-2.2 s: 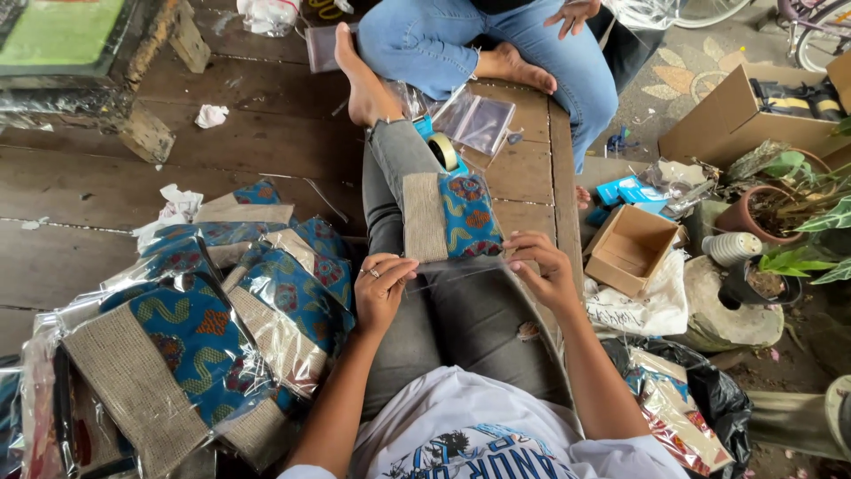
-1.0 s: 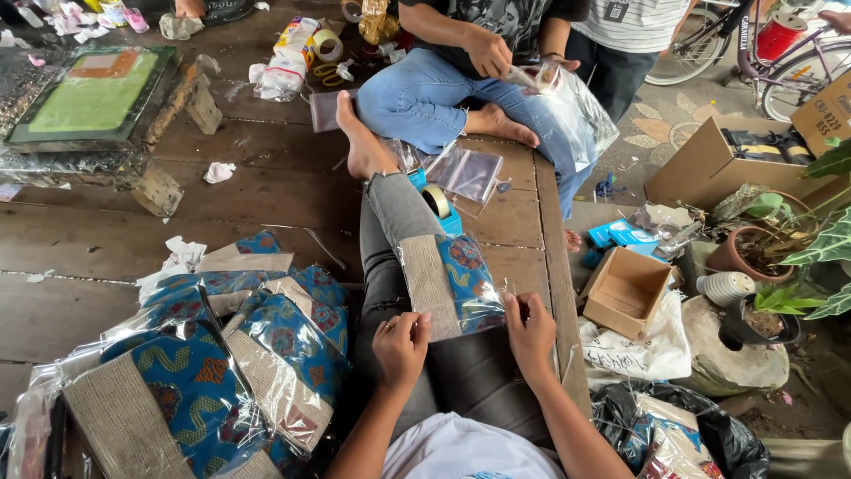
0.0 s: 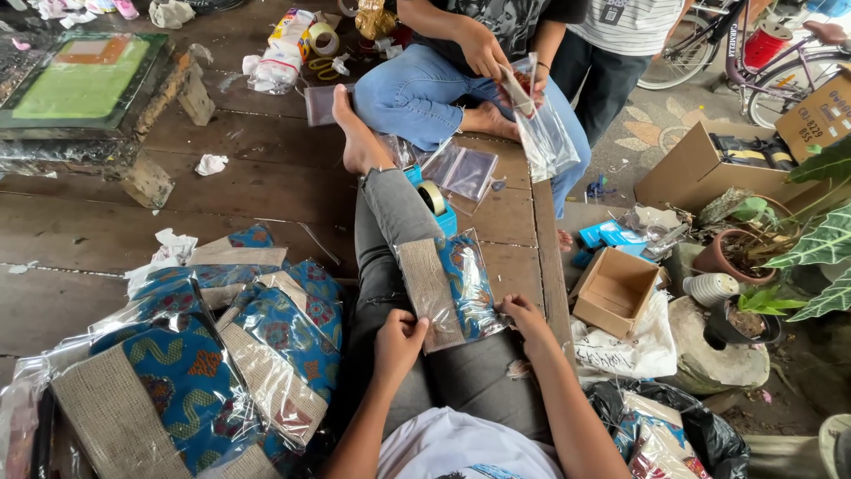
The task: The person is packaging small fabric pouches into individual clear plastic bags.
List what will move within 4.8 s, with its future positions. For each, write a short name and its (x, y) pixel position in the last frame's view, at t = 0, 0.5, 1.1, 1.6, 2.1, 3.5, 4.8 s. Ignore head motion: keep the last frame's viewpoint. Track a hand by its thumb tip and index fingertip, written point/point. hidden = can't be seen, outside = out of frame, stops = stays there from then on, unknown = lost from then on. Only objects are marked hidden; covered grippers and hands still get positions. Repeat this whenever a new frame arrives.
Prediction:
blue patterned pouch in clear bag: (448, 290) (451, 292) (448, 288) (445, 291) (443, 292) (439, 291) (489, 135)
right hand: (506, 296)/(503, 299) (529, 301)/(529, 284) (454, 321)/(455, 318) (497, 298)/(504, 301) (499, 299)/(502, 298) (495, 303)/(502, 309) (543, 131)/(526, 130)

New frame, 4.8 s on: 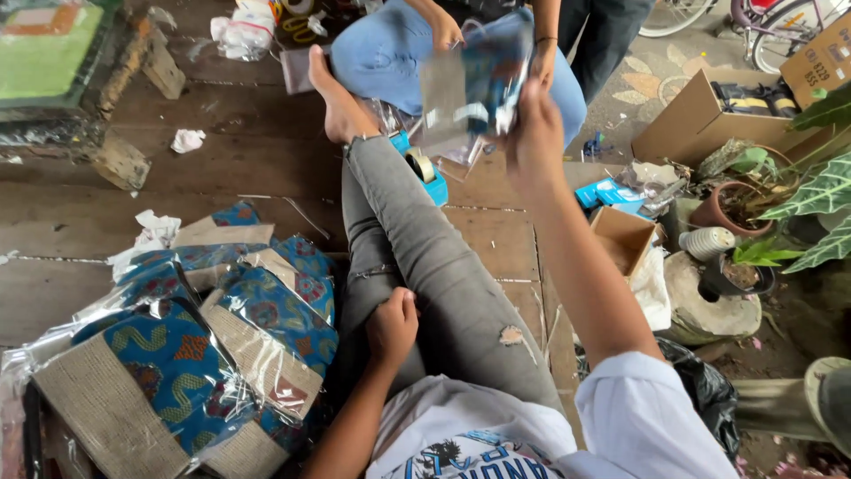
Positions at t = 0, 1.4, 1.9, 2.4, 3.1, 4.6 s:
blue patterned pouch in clear bag: (472, 90) (256, 456) stops
red patterned pouch in clear bag: (518, 40) (518, 40) (365, 201) (381, 288) (327, 415) (420, 261)
left hand: (408, 294)/(411, 302) (412, 303)/(408, 305) (413, 296)/(409, 291) (365, 275)/(354, 262) (406, 314)/(406, 299) (407, 323)/(421, 310)
right hand: (530, 83)/(511, 83) (411, 343)/(397, 301) (426, 196)/(426, 191) (411, 351)/(413, 304) (509, 271)/(493, 273) (438, 270)/(437, 233)

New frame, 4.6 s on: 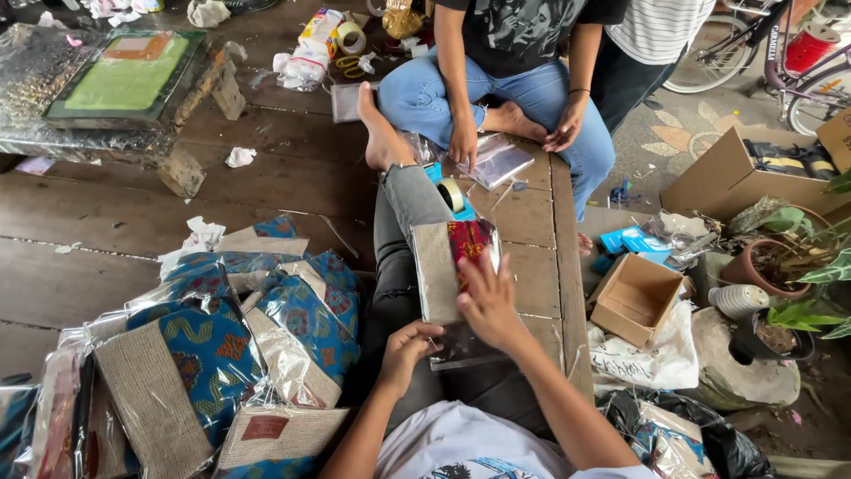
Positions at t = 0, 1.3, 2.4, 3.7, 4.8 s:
red patterned pouch in clear bag: (456, 269) (452, 275) (452, 272) (453, 263) (448, 250)
left hand: (425, 344)/(440, 333) (433, 335)/(426, 352) (430, 329)/(424, 344) (444, 315)/(444, 314) (441, 341)/(437, 319)
right hand: (461, 294)/(462, 259) (453, 370)/(445, 369) (433, 377)/(440, 375) (452, 352)/(447, 350) (453, 337)/(447, 333)

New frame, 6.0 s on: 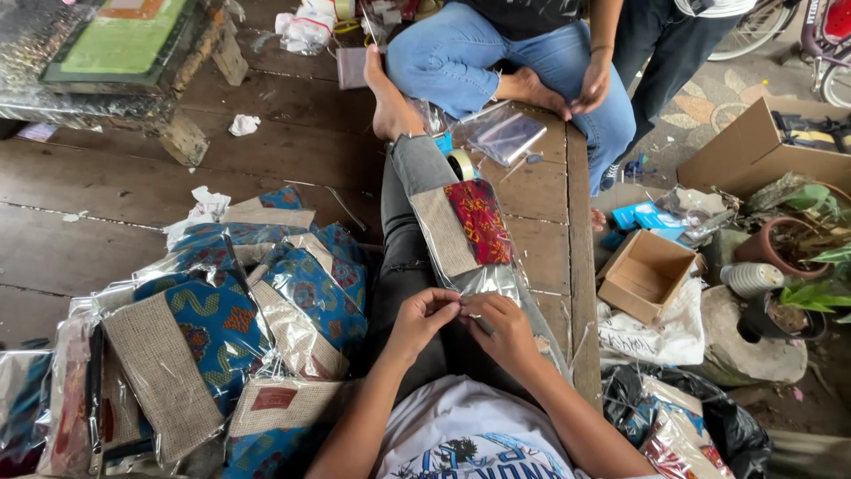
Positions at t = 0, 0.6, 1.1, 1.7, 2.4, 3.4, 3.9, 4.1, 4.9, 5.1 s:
red patterned pouch in clear bag: (461, 226) (460, 227) (459, 228) (460, 229) (460, 231) (465, 229) (469, 239) (468, 239) (468, 247) (470, 249)
thin adhesive backing strip: hidden hidden hidden (496, 306) (576, 268) stops
left hand: (460, 307)/(462, 295) (455, 312)/(456, 296) (449, 309)/(462, 296) (461, 310)/(464, 306) (440, 305)/(437, 286) (431, 288)/(438, 290) (431, 283)/(434, 285) (433, 279)/(433, 282) (445, 275)/(438, 282) (443, 272)/(435, 281)
right hand: (466, 316)/(459, 313) (468, 308)/(466, 304) (466, 312)/(468, 308) (510, 315)/(512, 307) (576, 293)/(578, 281) (528, 277)/(526, 277) (528, 271)/(523, 280) (531, 268)/(522, 276) (525, 260)/(529, 272) (531, 260)/(527, 279)

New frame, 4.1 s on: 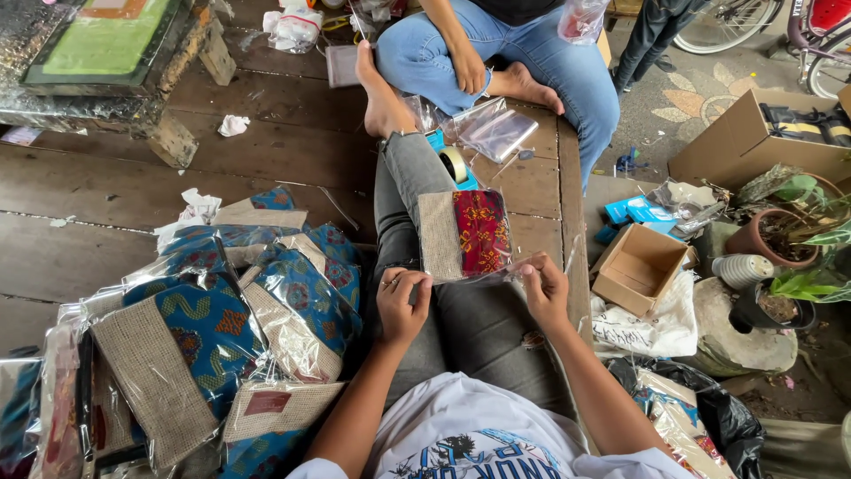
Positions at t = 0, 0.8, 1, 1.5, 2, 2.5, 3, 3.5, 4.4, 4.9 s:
red patterned pouch in clear bag: (463, 236) (464, 243) (465, 245) (461, 248) (461, 247) (465, 250) (461, 254) stops
left hand: (429, 276)/(429, 279) (441, 272)/(434, 279) (438, 269)/(430, 278) (436, 267)/(429, 278) (438, 269)/(426, 273) (442, 276)/(440, 277) (448, 287)/(445, 289) (447, 290)/(443, 291) (446, 289)/(442, 290) (436, 288)/(436, 287)
right hand: (526, 263)/(517, 272) (520, 256)/(524, 267) (525, 255)/(523, 274) (512, 262)/(516, 274) (510, 256)/(513, 257) (534, 260)/(524, 250) (490, 267)/(490, 262) (513, 254)/(516, 254) (513, 247)/(511, 258) (501, 248)/(506, 265)

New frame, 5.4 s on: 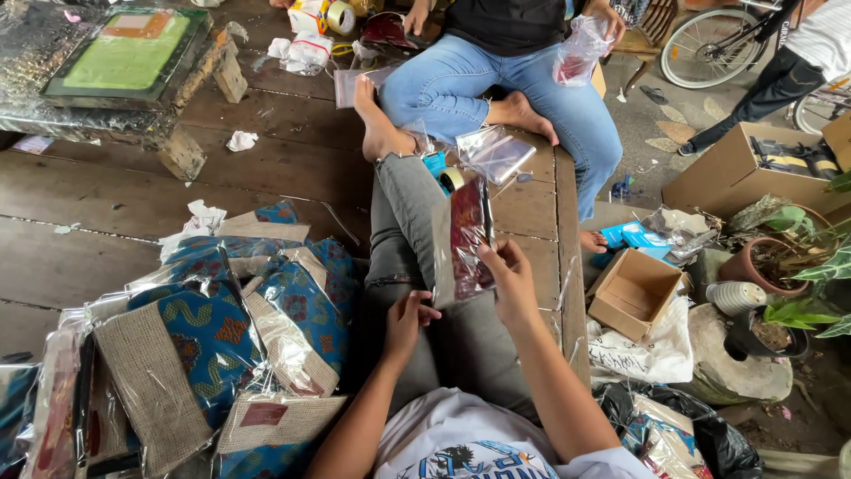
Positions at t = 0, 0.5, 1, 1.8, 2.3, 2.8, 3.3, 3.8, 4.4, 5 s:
red patterned pouch in clear bag: (463, 242) (216, 397) (268, 439) stops
blue snake-patterned pouch in clear bag: (175, 370) (175, 370) (175, 370) (175, 370) (175, 370) (177, 364) (318, 327) (456, 263) (475, 271) (500, 259)
blue pouch with brown label in clear bag: (295, 325) (295, 325) (295, 325) (295, 325) (295, 325) (295, 325) (295, 325) (301, 324) (300, 318) (270, 283)
left hand: (417, 291)/(432, 297) (430, 303)/(436, 302) (431, 306)/(437, 308) (331, 284)/(319, 270) (191, 297)/(70, 304) (145, 335)/(106, 325) (338, 329)/(202, 277) (268, 282)/(221, 260) (276, 304)/(243, 276) (224, 309)/(161, 290)
right hand: (482, 247)/(489, 255) (358, 428)/(321, 376) (428, 294)/(430, 262) (447, 290)/(453, 245) (432, 323)/(427, 281) (432, 320)/(428, 283) (408, 385)/(397, 286) (479, 286)/(486, 262) (493, 284)/(498, 267) (518, 286)/(524, 257)

